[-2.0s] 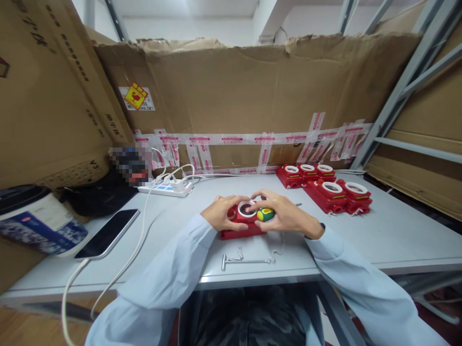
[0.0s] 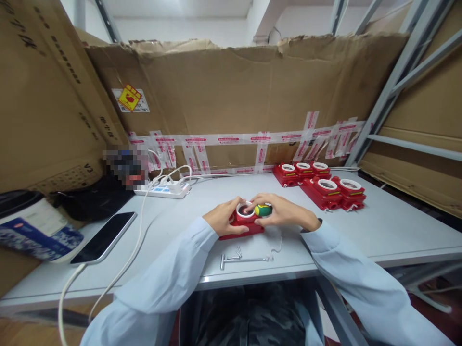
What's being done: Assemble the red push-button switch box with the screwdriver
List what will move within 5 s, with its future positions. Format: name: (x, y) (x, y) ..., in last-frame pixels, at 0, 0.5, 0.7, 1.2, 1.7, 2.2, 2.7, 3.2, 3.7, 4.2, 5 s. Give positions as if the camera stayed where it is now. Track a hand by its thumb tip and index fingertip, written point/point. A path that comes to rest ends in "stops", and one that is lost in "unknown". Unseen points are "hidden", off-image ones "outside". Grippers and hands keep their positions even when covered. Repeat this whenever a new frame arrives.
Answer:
green and yellow screwdriver: (263, 210) (283, 183) (293, 188) (291, 195) (256, 216) (256, 215) (263, 211) (275, 201) (277, 181) (274, 182) (273, 182)
small silver screw: hidden hidden hidden hidden hidden hidden (244, 245) (247, 235) (257, 203) stops
right hand: (259, 222)/(248, 211) (266, 184)/(270, 189) (288, 170)/(285, 182) (286, 171)/(287, 187) (249, 208)/(253, 211) (250, 207)/(255, 211) (258, 199)/(262, 204) (271, 186)/(274, 193) (277, 169)/(278, 175) (274, 170)/(274, 176) (273, 170)/(273, 176)

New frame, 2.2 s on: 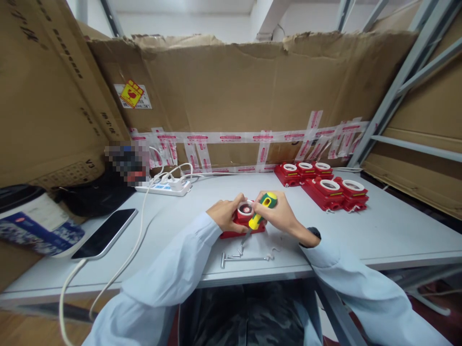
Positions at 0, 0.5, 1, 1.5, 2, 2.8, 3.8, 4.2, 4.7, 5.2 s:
green and yellow screwdriver: (258, 214) (266, 210) (277, 200) (279, 181) (276, 181) (276, 181) (264, 181) (261, 179) stops
small silver screw: hidden (246, 244) (249, 234) (258, 202) (256, 203) (256, 203) (257, 205) hidden hidden hidden
right hand: (252, 206)/(257, 210) (260, 198)/(264, 203) (274, 185)/(277, 192) (280, 168)/(281, 174) (277, 169)/(277, 175) (275, 169)/(276, 175) (256, 166)/(264, 151) (254, 166)/(251, 158) (254, 168)/(250, 154) (256, 171)/(248, 155)

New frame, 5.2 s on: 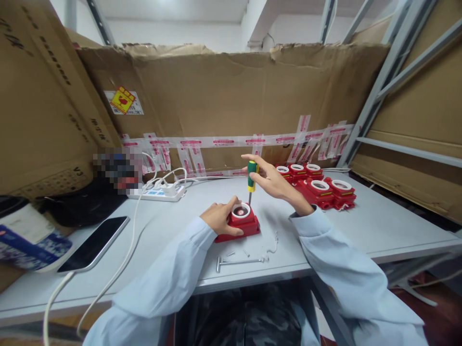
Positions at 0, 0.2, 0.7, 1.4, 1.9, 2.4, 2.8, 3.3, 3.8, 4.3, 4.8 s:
green and yellow screwdriver: (251, 181) (251, 181) (249, 182) (251, 183) (251, 181) (247, 181) (248, 181) (251, 182) (250, 182) (258, 204) (250, 221)
right hand: (248, 174)/(240, 159) (244, 171)/(245, 165) (241, 173)/(243, 164) (247, 181)/(241, 168) (247, 178)/(243, 165) (246, 180)/(239, 164) (242, 175)/(242, 162) (242, 174)/(248, 166) (243, 178)/(249, 168) (253, 195)/(264, 184) (245, 217)/(252, 207)

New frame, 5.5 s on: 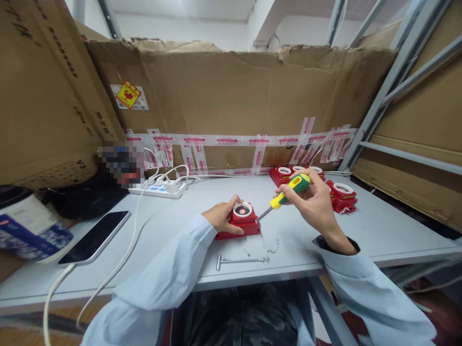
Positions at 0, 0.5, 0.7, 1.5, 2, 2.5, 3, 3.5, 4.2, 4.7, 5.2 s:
green and yellow screwdriver: (283, 197) (283, 197) (282, 197) (262, 195) (258, 192) (258, 193) (259, 194) stops
right hand: (282, 189)/(293, 178) (281, 188)/(291, 178) (282, 188)/(292, 178) (257, 187)/(258, 172) (256, 186)/(249, 168) (254, 191)/(246, 173) (252, 191)/(248, 171) (251, 192)/(256, 178) (258, 198)/(251, 174) (260, 201)/(251, 178) (261, 197)/(254, 176)

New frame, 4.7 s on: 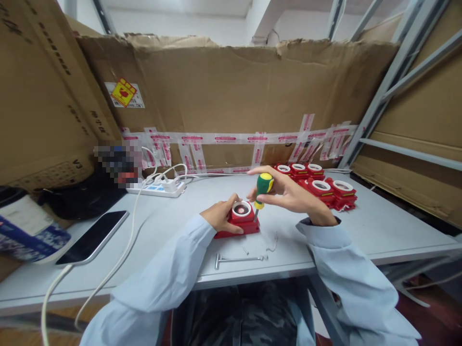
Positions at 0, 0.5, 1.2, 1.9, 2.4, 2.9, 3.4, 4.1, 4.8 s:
green and yellow screwdriver: (261, 195) (259, 194) (259, 193) (261, 194) (262, 226) (258, 222) (254, 205) (222, 178) (220, 180)
small silver screw: (246, 252) (246, 252) (246, 252) (246, 252) (246, 252) (249, 252) (241, 236) (217, 205) (216, 208)
left hand: (244, 233)/(242, 206) (244, 232)/(243, 206) (243, 233)/(242, 205) (242, 231)/(241, 204) (242, 232)/(241, 205) (242, 232)/(240, 204) (226, 231)/(225, 204) (223, 231)/(219, 212) (223, 231)/(219, 211)
right hand: (258, 200)/(249, 176) (260, 196)/(252, 174) (249, 188)/(258, 177) (251, 192)/(259, 183) (255, 221)/(259, 213) (251, 217)/(256, 207) (247, 201)/(255, 188) (216, 168)/(222, 163) (214, 171)/(220, 166)

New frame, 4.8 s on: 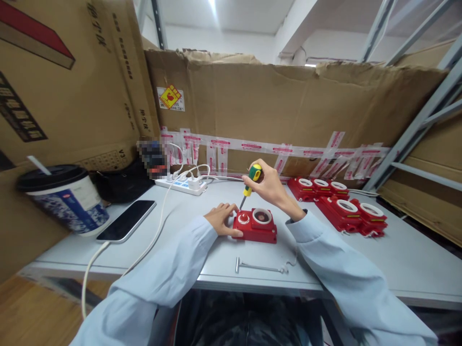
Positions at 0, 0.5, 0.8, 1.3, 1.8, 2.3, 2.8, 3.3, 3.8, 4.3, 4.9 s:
red switch box cover with white ring: (255, 222) (255, 222) (256, 222) (269, 224) stops
green and yellow screwdriver: (250, 185) (246, 187) (246, 184) (259, 189) (258, 190) (261, 191) (260, 190) (259, 188) (261, 189) (262, 192) (266, 190)
small silver screw: (239, 212) (239, 212) (240, 210) (252, 214) hidden hidden hidden hidden hidden hidden hidden
left hand: (242, 236)/(238, 216) (240, 239)/(240, 213) (240, 232)/(245, 206) (259, 239)/(258, 217) stops
right hand: (246, 176)/(251, 172) (240, 179)/(246, 172) (240, 179)/(244, 168) (257, 186)/(254, 173) (254, 185)/(251, 169) (255, 181)/(254, 170) (257, 181)/(254, 166) (257, 182)/(252, 166) (259, 181)/(255, 169) (257, 182)/(257, 172) (264, 186)/(258, 170)

